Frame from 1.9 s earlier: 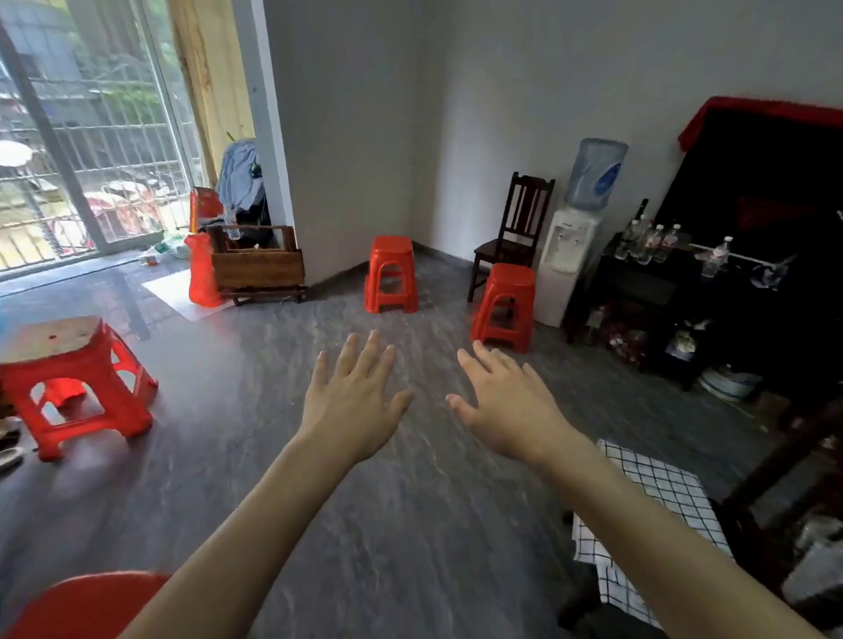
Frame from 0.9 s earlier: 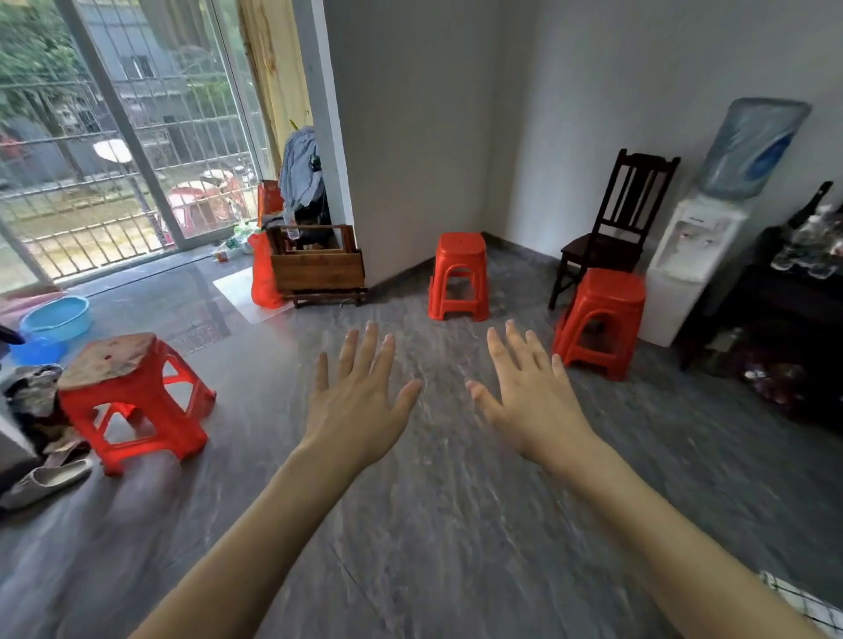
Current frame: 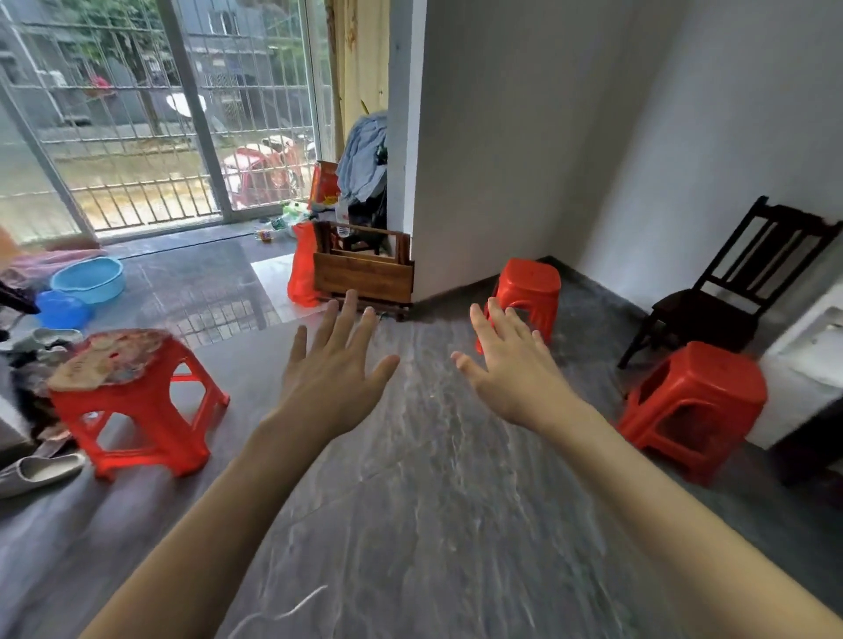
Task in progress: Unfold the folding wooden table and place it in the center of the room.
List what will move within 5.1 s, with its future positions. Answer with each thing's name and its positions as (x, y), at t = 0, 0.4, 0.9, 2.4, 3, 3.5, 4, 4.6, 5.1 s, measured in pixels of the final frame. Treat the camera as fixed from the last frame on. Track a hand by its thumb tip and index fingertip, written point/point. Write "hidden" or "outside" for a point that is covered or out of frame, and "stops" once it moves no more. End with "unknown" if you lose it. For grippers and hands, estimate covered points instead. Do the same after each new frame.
left hand: (395, 352)/(370, 300) (358, 296)/(349, 256) (373, 249)/(368, 219) (321, 184)/(320, 168) (332, 183)/(332, 172) (338, 237)/(340, 229) (324, 227)/(320, 223) (319, 232)/(317, 232) (310, 245)/(312, 245)
right hand: (457, 348)/(476, 300) (407, 274)/(423, 240) (415, 239)/(428, 217) (352, 179)/(359, 166) (364, 189)/(368, 178) (358, 225)/(358, 216) (352, 239)/(354, 226) (347, 235)/(356, 237) (340, 250)/(348, 252)

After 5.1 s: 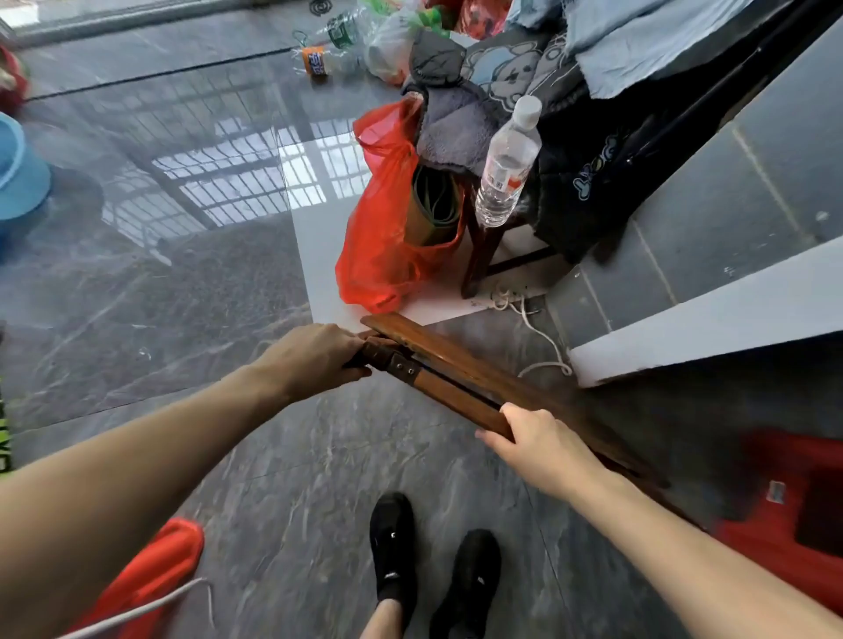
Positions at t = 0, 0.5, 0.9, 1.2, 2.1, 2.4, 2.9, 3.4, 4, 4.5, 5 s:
folding wooden table: (494, 402) (427, 527) (446, 544) (438, 549) (420, 563) (424, 570) (444, 543) (426, 555) (452, 531) (425, 541) (424, 545)
left hand: (369, 367)/(378, 351) (362, 442)/(351, 421) (384, 429)/(358, 413) (392, 425)/(347, 419) (339, 444)/(301, 436) (330, 460)/(304, 419) (369, 614)/(393, 580) (360, 603)/(365, 597) (301, 635)/(308, 623) outside outside
right hand: (477, 429)/(505, 436) (420, 576)/(440, 586) (450, 565)/(459, 566) (464, 558)/(476, 548) (430, 585)/(446, 530) (418, 566)/(448, 521) (425, 545)/(431, 530) (452, 547)/(452, 542) (525, 538)/(532, 464) (518, 580)/(526, 486) (535, 601)/(536, 511)

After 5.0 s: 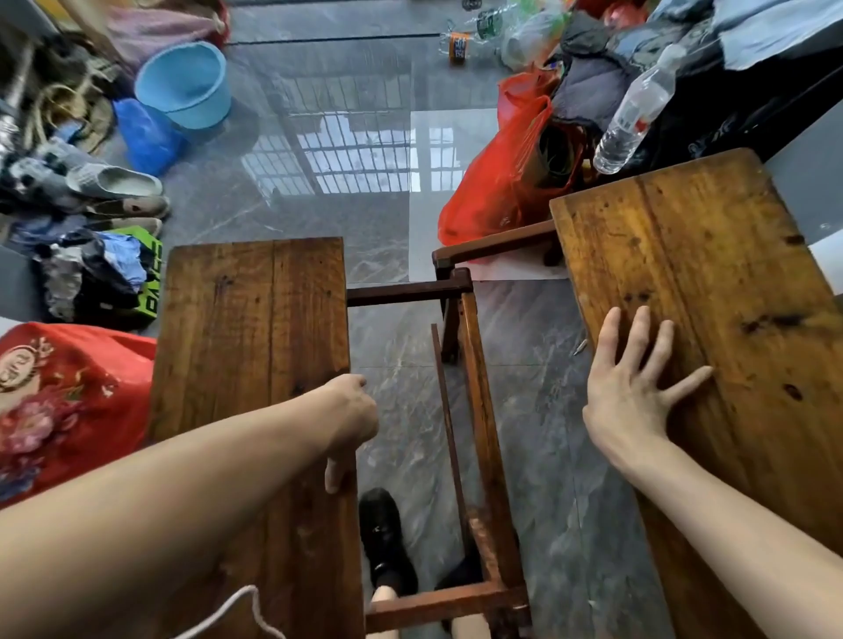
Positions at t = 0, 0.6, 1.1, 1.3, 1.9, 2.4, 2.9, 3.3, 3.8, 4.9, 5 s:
folding wooden table: (481, 428) (456, 442) (444, 449) (450, 453) (435, 454) (423, 451) (398, 454) (378, 462) (401, 453) (488, 450) (503, 452)
left hand: (341, 494)/(349, 439) (316, 495)/(303, 447) (318, 512)/(318, 454) (333, 513)/(333, 454) (292, 522)/(297, 464) (274, 521)/(274, 459) (251, 525)/(250, 467) (322, 469)/(272, 440) (338, 448)/(294, 416) (427, 464)/(379, 444) (433, 465)/(386, 442)
right hand: (602, 404)/(625, 319) (586, 390)/(598, 317) (568, 376)/(588, 318) (572, 377)/(592, 316) (559, 387)/(572, 331) (552, 398)/(561, 333) (521, 390)/(534, 334) (500, 397)/(515, 340) (526, 402)/(540, 338) (557, 414)/(572, 342) (558, 410)/(575, 338)

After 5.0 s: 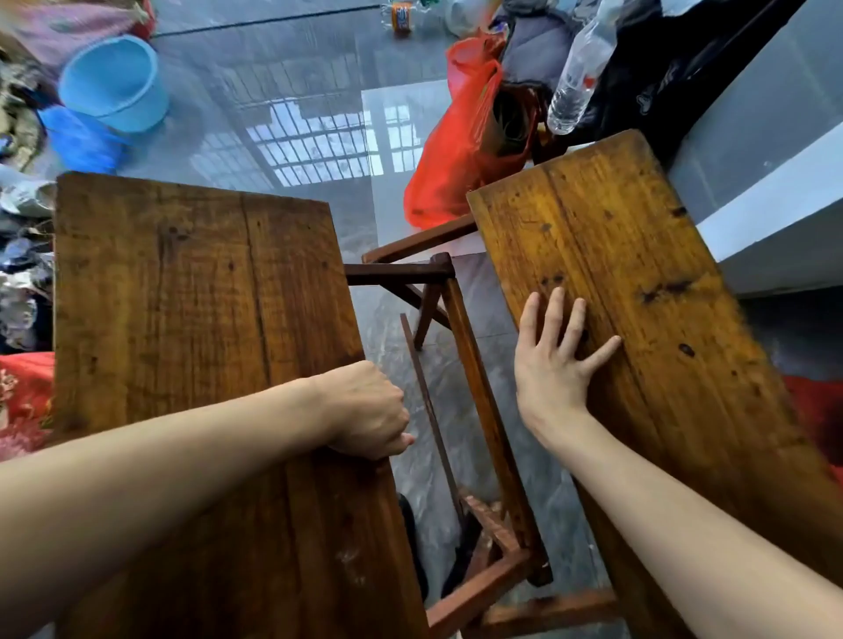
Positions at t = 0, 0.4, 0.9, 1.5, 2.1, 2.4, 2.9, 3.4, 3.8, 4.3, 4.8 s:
folding wooden table: (487, 415) (500, 415) (491, 410) (486, 417) (489, 422) (488, 428) (473, 424) (483, 414) (484, 402) (497, 400) (510, 404)
left hand: (421, 437)/(373, 421) (418, 453)/(373, 429) (388, 489)/(356, 442) (378, 491)/(360, 440) (363, 494)/(353, 437) (362, 502)/(355, 441) (413, 496)/(395, 438) (430, 476)/(412, 430) (446, 460)/(447, 415) (453, 458)/(462, 414) (469, 458)/(462, 413)
right hand: (536, 369)/(544, 298) (548, 372)/(559, 301) (537, 381)/(547, 308) (544, 377)/(529, 345) (582, 376)/(574, 380) (568, 430)/(553, 404) (519, 430)/(520, 392) (517, 413)/(530, 374) (509, 397)/(510, 369) (525, 397)/(524, 374) (538, 401)/(534, 376)

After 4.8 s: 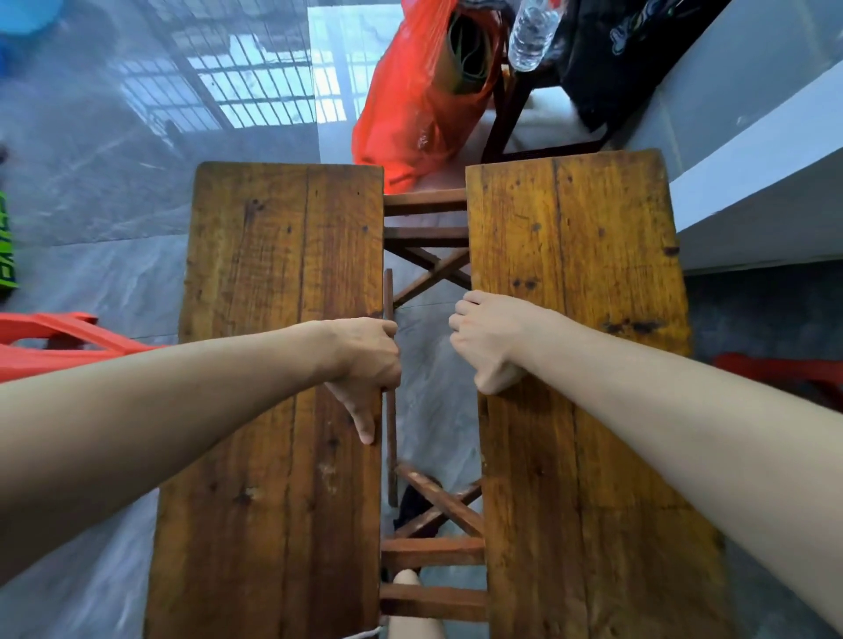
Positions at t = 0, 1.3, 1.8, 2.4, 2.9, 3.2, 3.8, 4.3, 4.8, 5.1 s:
folding wooden table: (431, 382) (426, 382) (425, 385) (422, 400) (415, 416) (410, 435) (406, 454) stops
left hand: (378, 444)/(372, 392) (364, 416)/(390, 367) (367, 408)/(408, 367) (334, 476)/(346, 413) (304, 574)/(310, 497) (272, 595)/(300, 516) (252, 569)/(289, 510) (297, 578)/(317, 528) (351, 595)/(357, 547) (373, 602)/(374, 555)
right hand: (463, 379)/(464, 350) (463, 385)/(466, 358) (468, 385)/(460, 356) (434, 490)/(473, 437) (383, 617)/(460, 523) (425, 638)/(455, 551) (446, 624)/(458, 554) (440, 632)/(444, 548) (443, 631)/(430, 552) (439, 612)/(423, 551)

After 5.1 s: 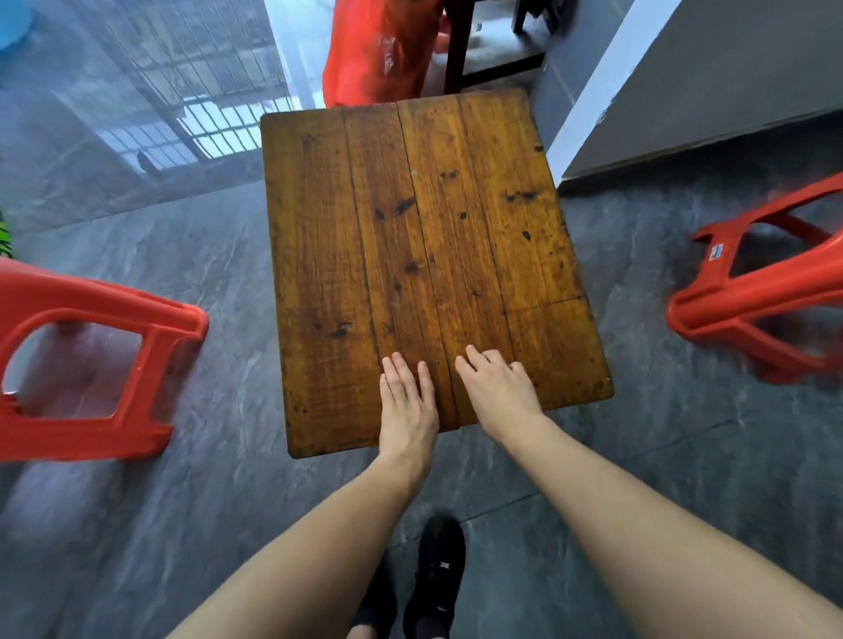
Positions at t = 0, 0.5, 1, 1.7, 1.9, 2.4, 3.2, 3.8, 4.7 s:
folding wooden table: (425, 257) (426, 256) (427, 261) (433, 310) (439, 349) (472, 480) outside outside outside
left hand: (421, 413)/(414, 357) (411, 432)/(413, 346) (407, 434)/(413, 351) (398, 480)/(409, 400) (398, 518)/(413, 437) outside/(443, 590) outside outside outside
right hand: (485, 399)/(459, 348) (499, 418)/(469, 337) (494, 421)/(473, 343) (499, 475)/(478, 393) (507, 511)/(482, 432) outside/(523, 587) outside outside outside

